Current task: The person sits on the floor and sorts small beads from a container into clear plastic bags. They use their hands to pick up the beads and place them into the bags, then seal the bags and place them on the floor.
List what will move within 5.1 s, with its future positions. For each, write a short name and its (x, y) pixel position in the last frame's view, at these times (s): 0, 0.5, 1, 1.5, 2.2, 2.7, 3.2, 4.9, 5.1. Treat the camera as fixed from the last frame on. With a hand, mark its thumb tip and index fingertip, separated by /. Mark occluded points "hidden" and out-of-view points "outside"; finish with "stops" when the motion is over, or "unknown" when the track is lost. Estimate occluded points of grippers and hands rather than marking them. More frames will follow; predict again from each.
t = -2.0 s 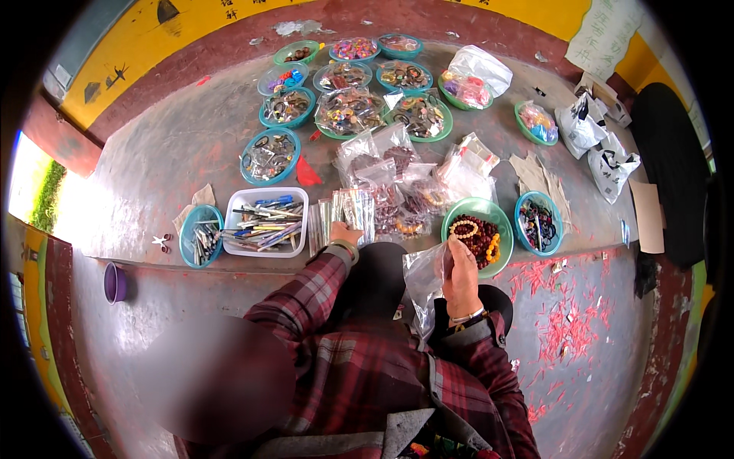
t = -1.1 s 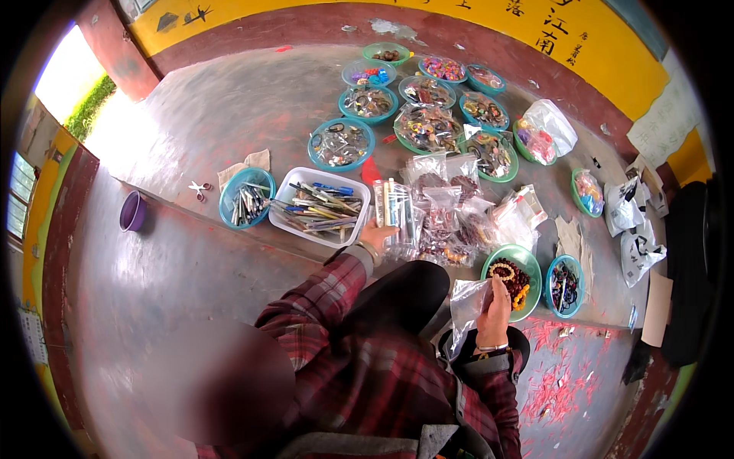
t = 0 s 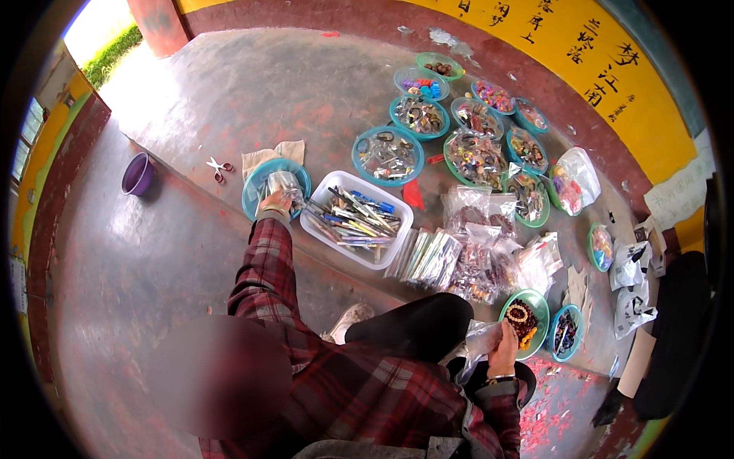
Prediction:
bunch of empty clear plastic bags: (482, 342) (478, 343) (475, 345) (476, 346) (473, 348) (476, 341) (475, 342) (499, 343) (497, 337)
clear plastic pen bag: (282, 189) (284, 190) (279, 184) (270, 175) (257, 159) (280, 150) (477, 285) (499, 331) (501, 329)
left hand: (277, 191)/(276, 190) (274, 186)/(277, 187) (263, 167)/(265, 170) (245, 154)/(247, 160) (237, 145)/(240, 145) (270, 133)/(276, 141) (448, 278)/(447, 285) (492, 317)/(497, 309) (494, 313)/(501, 304)
right hand: (507, 320)/(504, 328) (505, 322)/(502, 327) (504, 323)/(504, 327) (506, 324)/(505, 330) (500, 326)/(500, 329) (502, 325)/(500, 324) (511, 329)/(507, 328) (522, 334)/(537, 322) (517, 337)/(528, 321)

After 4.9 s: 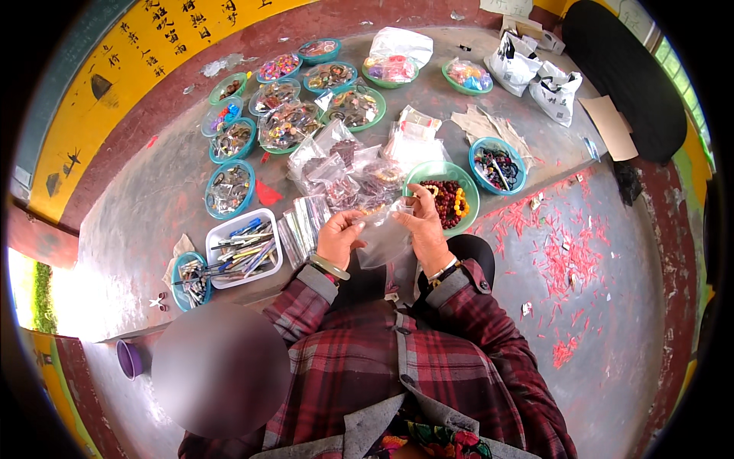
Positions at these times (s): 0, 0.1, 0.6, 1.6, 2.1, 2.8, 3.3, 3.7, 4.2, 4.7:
bunch of empty clear plastic bags: (384, 239) (377, 236) (371, 234) (354, 206) (366, 205) (363, 236) (364, 237) (390, 233) (385, 237) (384, 240)
clear plastic pen bag: (378, 229) (374, 227) (370, 228) (346, 209) (354, 202) (357, 236) (357, 238) hidden hidden hidden
left hand: (361, 225)/(361, 215) (355, 222)/(356, 210) (339, 217)/(342, 212) (333, 227)/(334, 220) (377, 265)/(389, 255) (323, 219)/(327, 219) (326, 230)/(330, 228) (296, 255)/(298, 256) (320, 236)/(307, 236) (337, 232)/(319, 236)
right hand: (397, 213)/(405, 190) (391, 220)/(393, 198) (392, 218)/(405, 215) (402, 206)/(397, 212) (397, 207)/(383, 210) (385, 229)/(374, 230) (389, 224)/(381, 222) (413, 231)/(403, 230) (406, 229)/(399, 234) (402, 232)/(396, 237)

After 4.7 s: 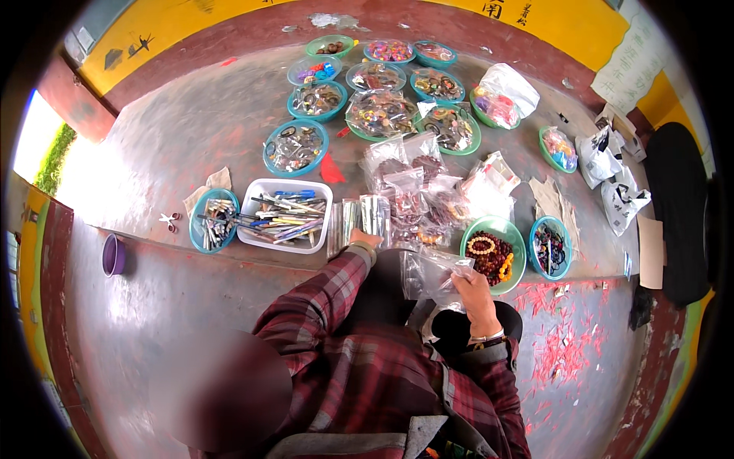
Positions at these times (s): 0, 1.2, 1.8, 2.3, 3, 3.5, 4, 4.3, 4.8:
bunch of empty clear plastic bags: (435, 277) (429, 280) (421, 279) (426, 281) (425, 281) (423, 280) (420, 280) (449, 262) (445, 261)
clear plastic pen bag: (374, 218) (279, 213) (285, 211) (283, 209) (251, 201) (217, 190) (296, 203) (387, 243) (469, 280)
left hand: (382, 238)/(361, 233) (275, 211)/(276, 208) (266, 194)/(263, 200) (260, 198)/(259, 204) (240, 180)/(237, 183) (221, 168)/(219, 171) (284, 172)/(292, 173) (365, 206)/(362, 206) (442, 265)/(442, 258)
right hand: (455, 277)/(446, 278) (449, 278)/(444, 283) (440, 276)/(435, 282) (445, 281)/(440, 287) (443, 282)/(440, 287) (443, 281)/(439, 284) (441, 280)/(438, 285) (466, 266)/(461, 263) (448, 268)/(448, 264)

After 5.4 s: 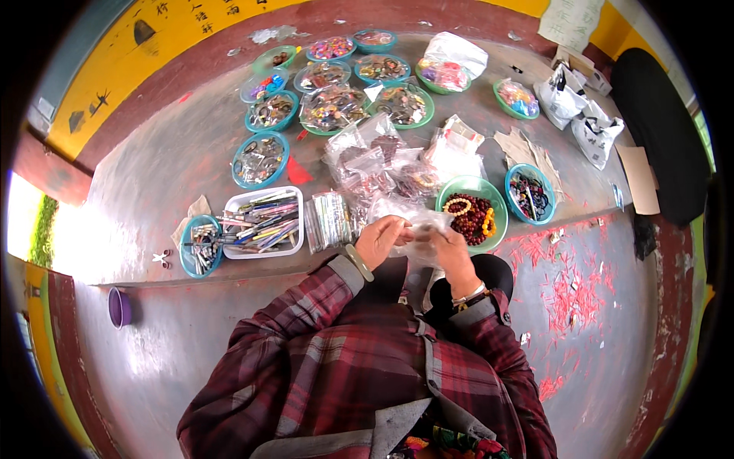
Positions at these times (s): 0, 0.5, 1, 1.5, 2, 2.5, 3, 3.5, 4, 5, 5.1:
bunch of empty clear plastic bags: (417, 229) (416, 219) (415, 226) (415, 228) (414, 230) (416, 233) (409, 231) (406, 231) stops
clear plastic pen bag: (331, 218) (331, 218) (332, 211) (336, 211) (287, 226) (202, 281) (193, 260) (196, 263) (191, 257) (184, 238) (182, 232)
left hand: (396, 220)/(406, 225) (321, 236)/(317, 242) (350, 231)/(334, 232) (351, 231)/(342, 230) (300, 249)/(299, 234) (222, 293)/(217, 288) (195, 268)/(197, 267) (201, 278)/(208, 278) (189, 258)/(190, 257) (168, 232)/(173, 231) (165, 224)/(171, 224)
right hand: (431, 232)/(423, 232) (446, 222)/(438, 219) (444, 228)/(439, 224) (442, 228)/(438, 224) (441, 230)/(437, 225) (440, 231)/(435, 227) (435, 236)/(433, 233) (433, 235)/(430, 234) (433, 236)/(430, 234) (430, 236)/(425, 234) (429, 236)/(424, 234)

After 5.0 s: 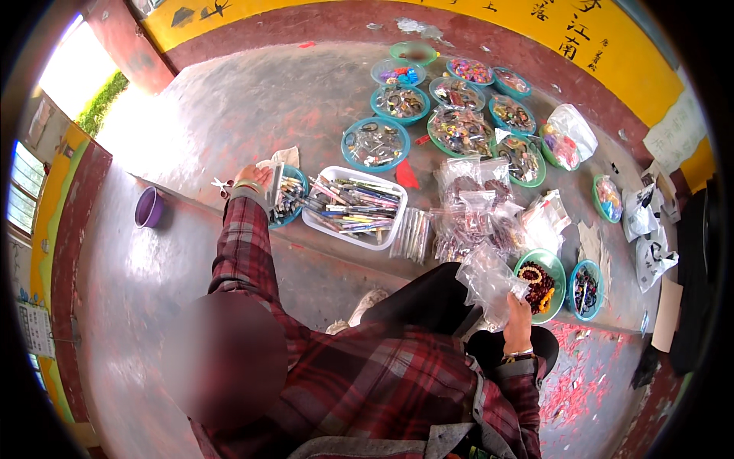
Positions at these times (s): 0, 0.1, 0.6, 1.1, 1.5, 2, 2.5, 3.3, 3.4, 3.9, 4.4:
bunch of empty clear plastic bags: (490, 281) (489, 280) (488, 281) (487, 281) (485, 281) (486, 280) (490, 283) (490, 265) (489, 267) (516, 278) (503, 278)
clear plastic pen bag: (271, 180) (273, 173) (278, 167) (337, 175) (352, 185) (356, 157) (387, 183) (486, 263) (486, 265) hidden hidden
long white pen: hidden hidden hidden hidden (355, 183) (367, 185) (402, 202) stops
left hand: (253, 164)/(258, 166) (254, 156)/(260, 159) (259, 156)/(264, 160) (322, 158)/(325, 162) (329, 173)/(336, 174) (340, 162)/(344, 167) (371, 187)/(376, 191) (487, 295)/(484, 300) (488, 299)/(484, 303) (451, 264)/(447, 264) (407, 243)/(404, 243)
right hand: (511, 294)/(506, 290) (510, 294)/(505, 289) (509, 294)/(503, 290) (507, 295)/(501, 290) (506, 294)/(500, 289) (504, 295)/(499, 293) (506, 296)/(501, 290) (504, 299)/(507, 287) (509, 290)/(500, 282) (533, 300)/(527, 289) (522, 295)/(517, 288)

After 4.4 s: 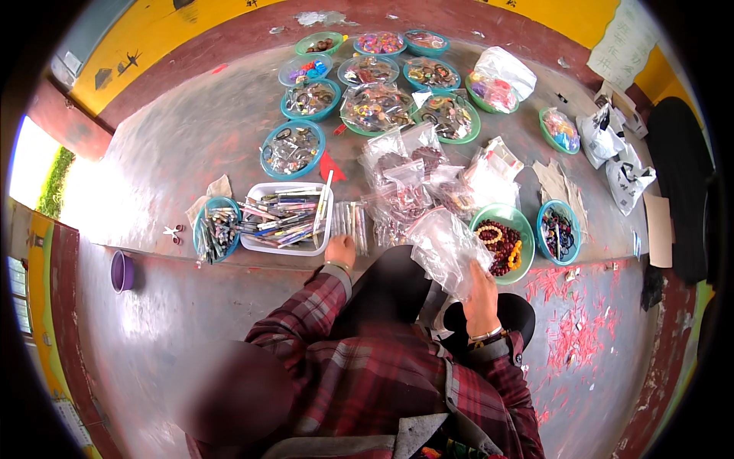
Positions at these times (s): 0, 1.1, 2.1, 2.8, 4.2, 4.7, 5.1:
bunch of empty clear plastic bags: (448, 250) (432, 255) (429, 256) (427, 256) (428, 257) stops
long white pen: (322, 203) (275, 223) (215, 217) hidden hidden hidden hidden
left hand: (348, 239)/(346, 239) (299, 216)/(297, 218) (222, 222)/(219, 221) (214, 221)/(212, 210) (363, 245)/(350, 244) (363, 237)/(359, 227) (338, 247)/(333, 229)
right hand: (474, 262)/(467, 256) (461, 263)/(455, 258) (458, 262)/(450, 260) (453, 278)/(451, 263) (458, 267)/(452, 263) stops

